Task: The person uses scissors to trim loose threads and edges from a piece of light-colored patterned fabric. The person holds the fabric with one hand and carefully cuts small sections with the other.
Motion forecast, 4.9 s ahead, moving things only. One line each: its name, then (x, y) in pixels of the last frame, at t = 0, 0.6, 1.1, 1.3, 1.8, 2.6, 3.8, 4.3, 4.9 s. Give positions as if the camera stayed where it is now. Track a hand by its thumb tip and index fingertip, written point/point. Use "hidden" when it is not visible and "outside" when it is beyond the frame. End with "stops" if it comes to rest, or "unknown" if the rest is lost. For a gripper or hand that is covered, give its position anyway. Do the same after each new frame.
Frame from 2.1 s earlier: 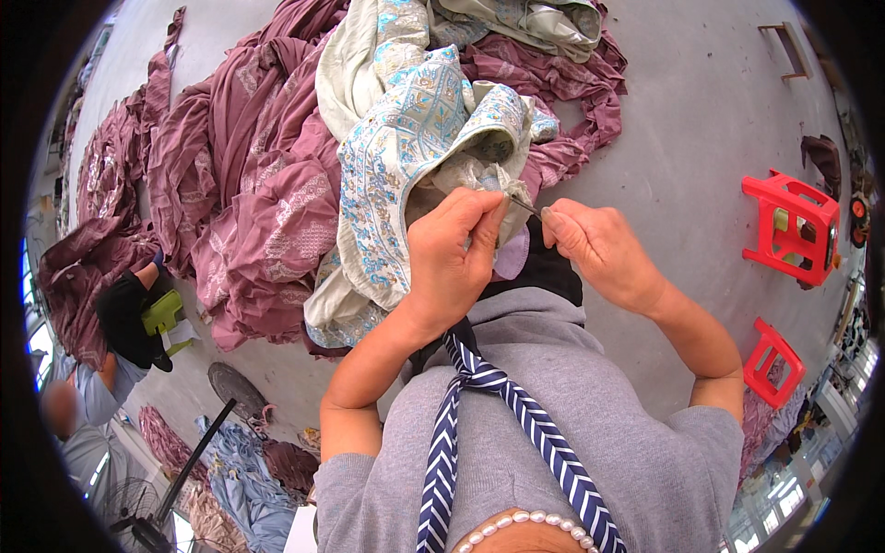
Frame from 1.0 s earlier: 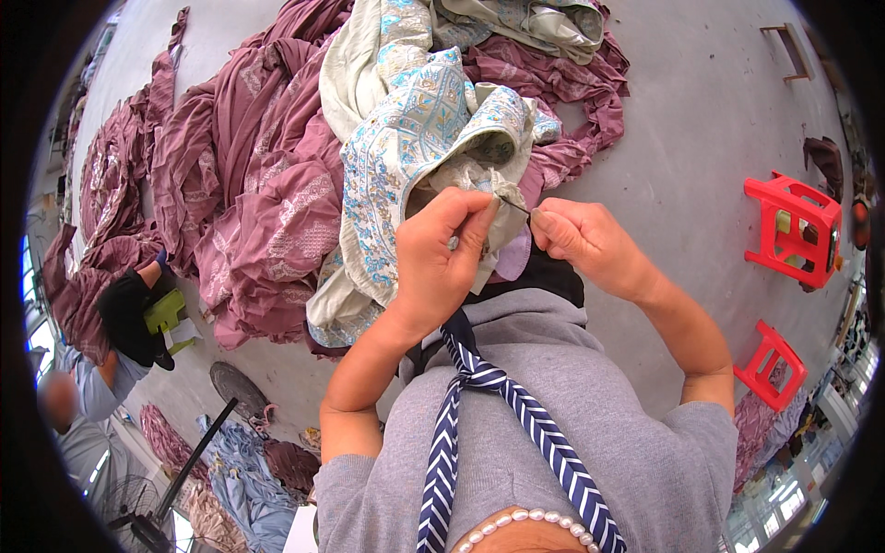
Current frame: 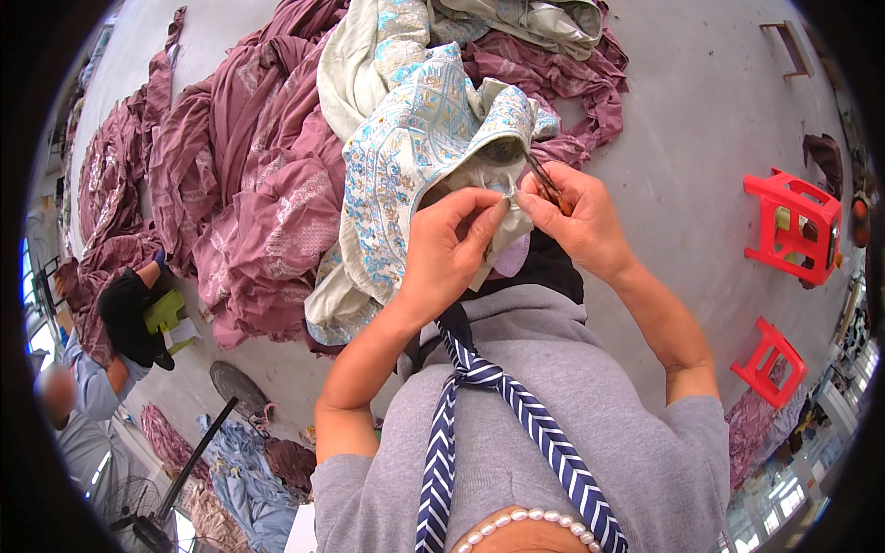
small thread snips: (545, 180) (560, 178) (550, 226) (551, 224) (538, 216) (551, 191) (562, 189) (553, 236) (551, 231)
right hand: (521, 199)/(527, 202) (557, 179)/(544, 206) (566, 205)/(550, 261) (565, 203)/(551, 261) (550, 212)/(550, 250) (533, 212)/(542, 198) (565, 188)/(551, 217) (567, 218)/(554, 267) (562, 216)/(554, 263)

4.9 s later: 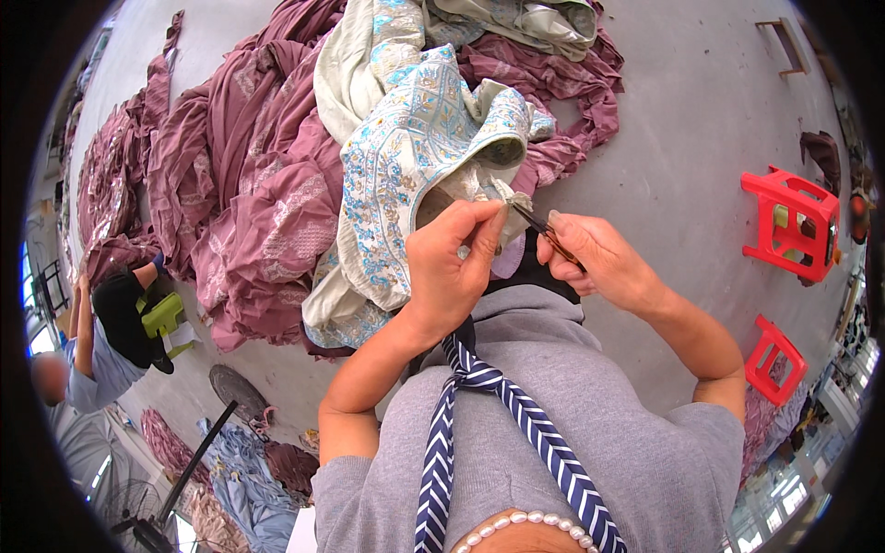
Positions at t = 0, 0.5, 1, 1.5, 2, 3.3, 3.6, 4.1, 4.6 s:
small thread snips: (545, 231) (534, 223) (525, 220) (567, 186) (551, 184) (556, 184) (555, 233) (551, 229) (544, 225)
right hand: (556, 215)/(549, 262) (541, 218)/(540, 250) (527, 233)/(534, 247) (557, 197)/(553, 201) (520, 209)/(528, 208) (541, 196)/(534, 211) (570, 212)/(559, 267) (559, 211)/(567, 265) (553, 212)/(559, 261)

